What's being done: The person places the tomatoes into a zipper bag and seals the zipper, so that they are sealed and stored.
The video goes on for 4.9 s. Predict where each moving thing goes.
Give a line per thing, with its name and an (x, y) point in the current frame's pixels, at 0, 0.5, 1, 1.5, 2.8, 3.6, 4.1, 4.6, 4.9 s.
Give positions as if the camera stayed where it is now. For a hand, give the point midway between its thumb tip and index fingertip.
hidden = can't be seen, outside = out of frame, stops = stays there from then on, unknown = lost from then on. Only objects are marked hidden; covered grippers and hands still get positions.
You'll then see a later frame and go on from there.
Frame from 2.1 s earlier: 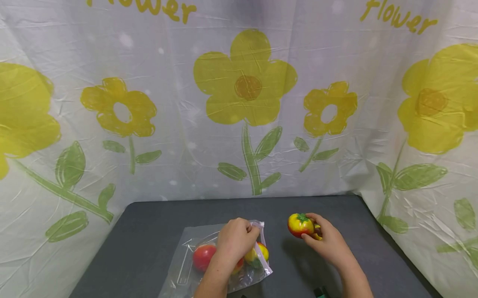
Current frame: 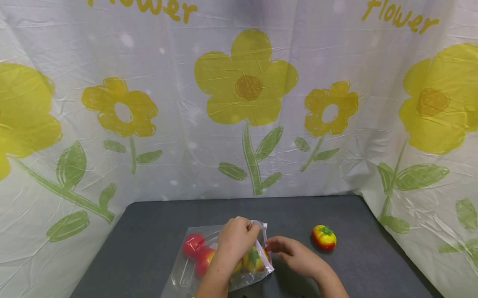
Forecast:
red and yellow tomato: (323, 238) (323, 238) (324, 237) (324, 237) (324, 236) (315, 232) (295, 235) (279, 245) (272, 247)
right hand: (268, 248) (278, 239) (295, 231) (313, 228) (320, 234) (311, 230) (292, 234) (277, 241) (270, 243)

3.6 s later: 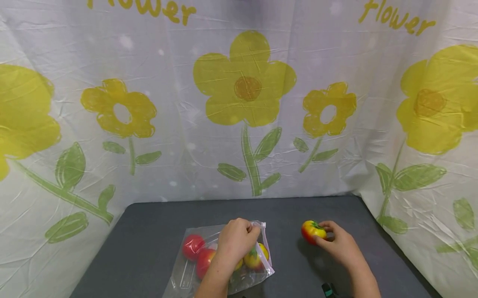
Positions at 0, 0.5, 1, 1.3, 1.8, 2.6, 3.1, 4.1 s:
red and yellow tomato: (314, 233) (293, 236) (278, 245) (271, 247) (261, 247) (251, 257) stops
right hand: (310, 231) (291, 234) (276, 241) (269, 244) (261, 244) (267, 242) (282, 269) unknown

